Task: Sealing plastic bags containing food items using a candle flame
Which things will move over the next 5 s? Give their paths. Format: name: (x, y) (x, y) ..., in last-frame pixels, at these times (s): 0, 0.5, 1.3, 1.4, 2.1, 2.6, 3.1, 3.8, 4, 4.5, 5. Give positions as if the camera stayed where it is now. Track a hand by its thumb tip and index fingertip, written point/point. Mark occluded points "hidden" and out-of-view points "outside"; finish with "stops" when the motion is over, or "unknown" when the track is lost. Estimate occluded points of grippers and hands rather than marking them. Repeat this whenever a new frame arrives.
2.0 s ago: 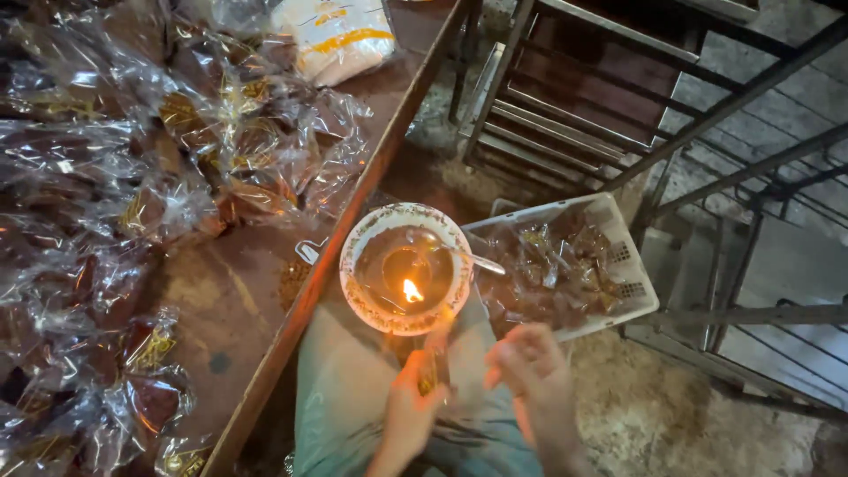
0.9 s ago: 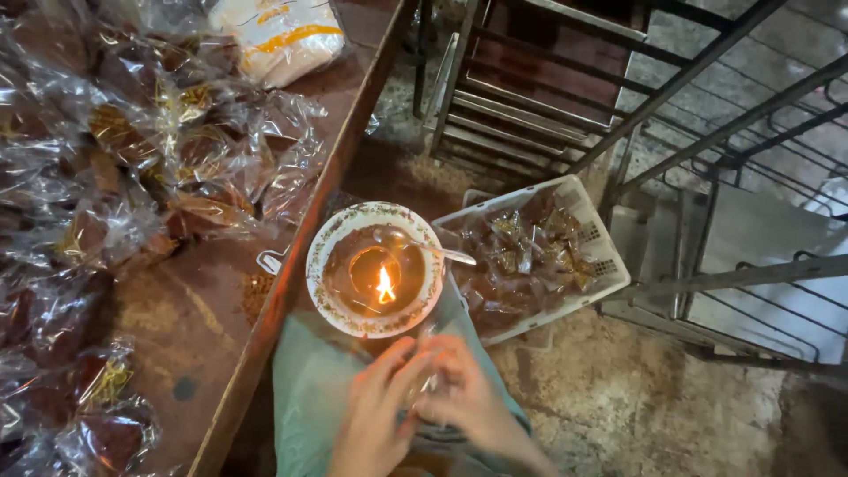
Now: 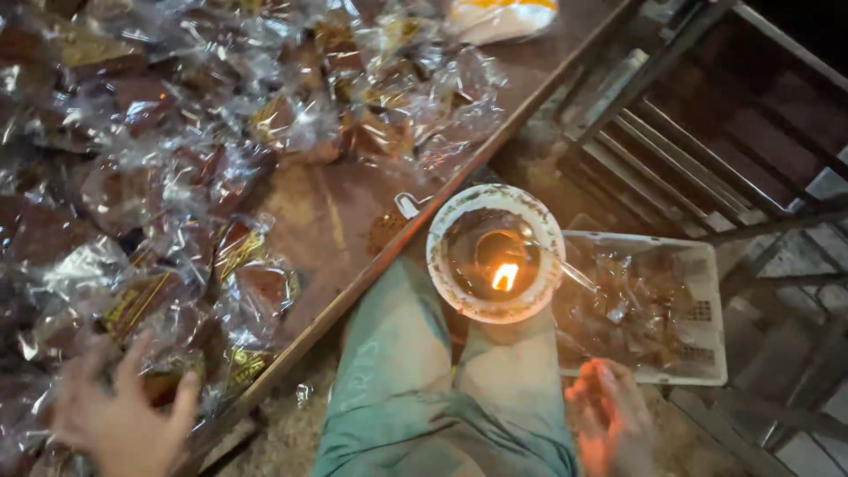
unwrapped brown cake piece: (162, 388) (170, 379) (343, 367) (432, 409) outside stops
heap of bagged cake slices: (172, 159) (172, 159) (172, 159) (172, 159) (161, 170) (214, 202) (227, 236) (233, 282) (192, 310) (169, 379) (13, 396)
left hand: (193, 380)/(145, 339) (213, 382)/(147, 356) (347, 377)/(327, 345) (410, 410)/(405, 376) (217, 385)/(126, 354) (341, 265)/(273, 211) outside/(93, 476) (265, 336)/(176, 312) (198, 380)/(150, 343) unknown
right hand: (606, 376)/(594, 363) (540, 348)/(532, 339) (460, 404)/(461, 357) (426, 419)/(425, 375) (446, 353)/(432, 345) (401, 475)/(388, 475) (432, 444)/(424, 437) (445, 383)/(429, 375) (451, 285)/(431, 284) outside outside

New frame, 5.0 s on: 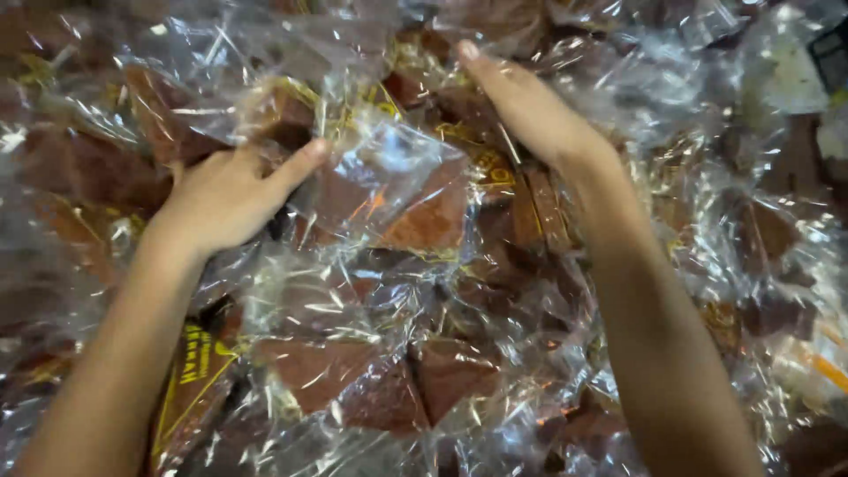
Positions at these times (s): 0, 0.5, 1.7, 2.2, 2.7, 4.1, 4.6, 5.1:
brown cake slice in clear bag: hidden hidden (562, 159) (796, 216) outside outside outside outside
heap of bagged cake slices: (398, 252) (367, 235) (457, 266) (482, 253) (545, 268) stops
left hand: (313, 160)/(262, 236) (269, 165)/(195, 236) (480, 168)/(443, 103) (528, 187)/(501, 123) (483, 412)/(489, 371) outside outside outside
right hand: (474, 61)/(473, 70) (446, 52)/(437, 57) (532, 178)/(538, 167) (720, 255)/(770, 208) outside outside outside outside

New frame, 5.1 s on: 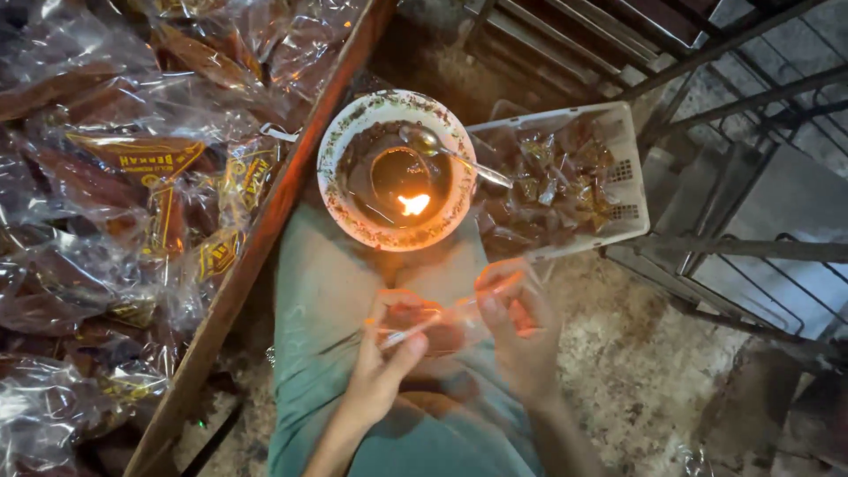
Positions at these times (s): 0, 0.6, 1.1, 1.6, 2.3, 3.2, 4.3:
brown cake slice in clear bag: (424, 327) (369, 324) (439, 304) (436, 318) (556, 253) hidden hidden
brown cake slice in clear bag: hidden hidden hidden hidden (89, 243) (423, 320) (448, 322)
left hand: (421, 342)/(416, 308) (325, 281)/(332, 284) (461, 319)/(449, 294) (442, 342)/(444, 313) (182, 229)/(114, 217) (386, 316)/(392, 297) (482, 348)/(440, 296)
right hand: (486, 298)/(499, 315) (429, 344)/(418, 351) (489, 301)/(491, 276) (436, 295)/(432, 285) (524, 289)/(587, 241) (500, 295)/(532, 250) (468, 334)/(473, 299)

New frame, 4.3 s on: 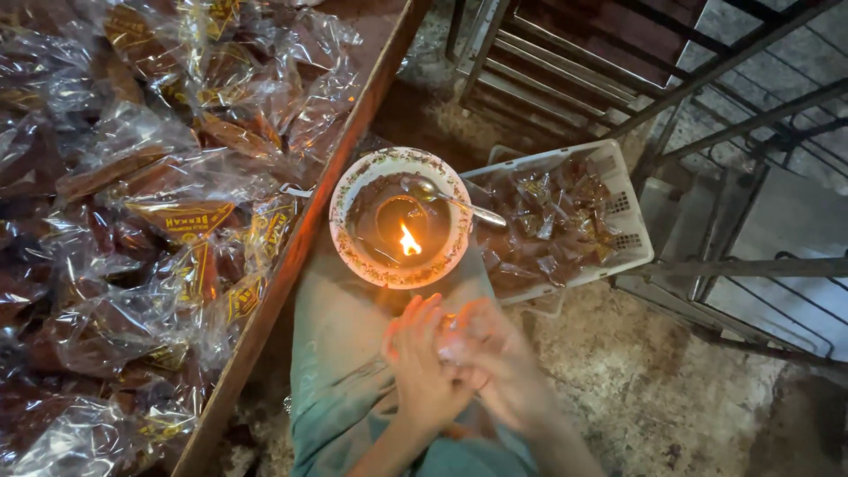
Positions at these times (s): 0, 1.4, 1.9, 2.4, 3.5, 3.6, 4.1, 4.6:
brown cake slice in clear bag: (448, 338) (467, 340) hidden hidden hidden hidden hidden hidden
brown cake slice in clear bag: hidden hidden hidden (188, 275) (113, 335) (132, 341) (297, 327) (306, 313)
left hand: (482, 361)/(440, 314) (464, 367)/(476, 321) (228, 272)/(185, 262) (237, 285)/(198, 280) (132, 333)/(47, 311) (142, 335)/(42, 314) (261, 323)/(242, 291) (270, 294)/(267, 256)
right hand: (465, 346)/(469, 315) (474, 356)/(481, 308) (572, 285)/(606, 261) (555, 272)/(573, 253) (541, 275)/(548, 246) (493, 295)/(488, 265) (357, 419)/(346, 343) (333, 421)/(330, 322)

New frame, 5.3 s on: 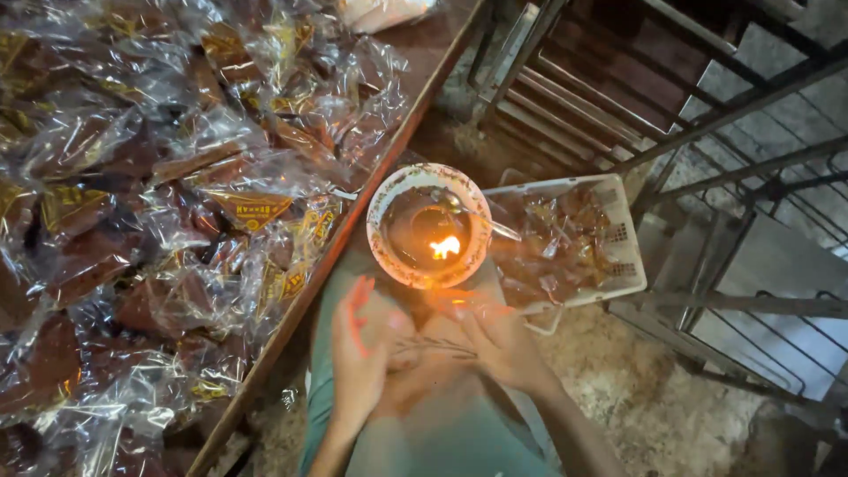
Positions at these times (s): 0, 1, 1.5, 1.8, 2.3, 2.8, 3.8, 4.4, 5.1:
brown cake slice in clear bag: (431, 325) (419, 340) (453, 343) (437, 334) (428, 315) (429, 340) hidden hidden hidden
brown cake slice in clear bag: hidden hidden hidden hidden hidden hidden (176, 294) (433, 319) (407, 330)
left hand: (396, 329)/(369, 287) (392, 314)/(384, 314) (466, 361)/(453, 309) (451, 359)/(451, 333) (440, 339)/(442, 333) (445, 363)/(429, 320) (235, 299)/(196, 296) (401, 319)/(410, 303) (374, 285)/(375, 300)
right hand: (463, 317)/(446, 305) (461, 344)/(449, 353) (460, 339)/(458, 353) (477, 331)/(475, 310) (546, 289)/(534, 287) (444, 339)/(439, 328) (436, 345)/(429, 302) (479, 314)/(493, 276) (427, 343)/(427, 314)

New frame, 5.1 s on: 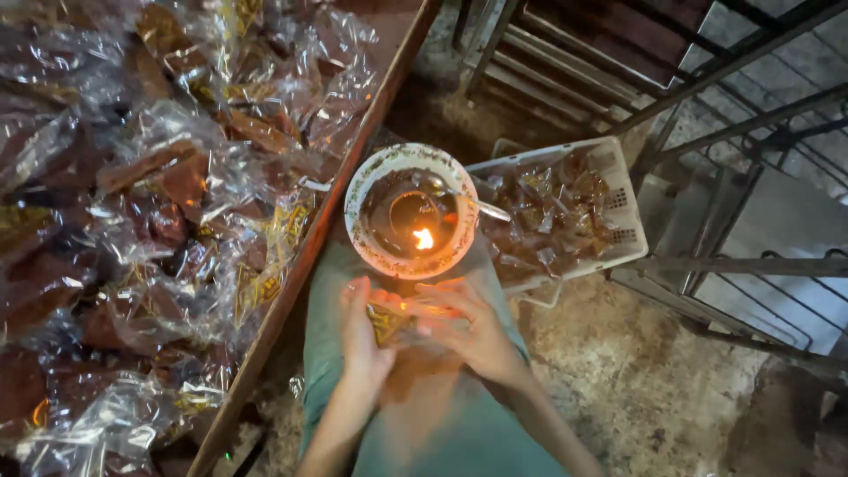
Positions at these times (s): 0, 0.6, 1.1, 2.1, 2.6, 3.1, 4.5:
brown cake slice in clear bag: (395, 318) (407, 295) hidden hidden hidden hidden hidden
brown cake slice in clear bag: hidden hidden (242, 259) (246, 272) (245, 278) (320, 297) (436, 372)
left hand: (359, 273)/(362, 288) (390, 278)/(388, 279) (293, 278)/(259, 257) (282, 290)/(271, 286) (234, 293)/(235, 293) (280, 310)/(272, 272) (444, 397)/(438, 333)
right hand: (413, 331)/(412, 301) (418, 297)/(428, 300) (558, 251)/(571, 261) (395, 385)/(379, 382) (402, 367)/(382, 369) (360, 339)/(360, 297) (456, 376)/(446, 368)

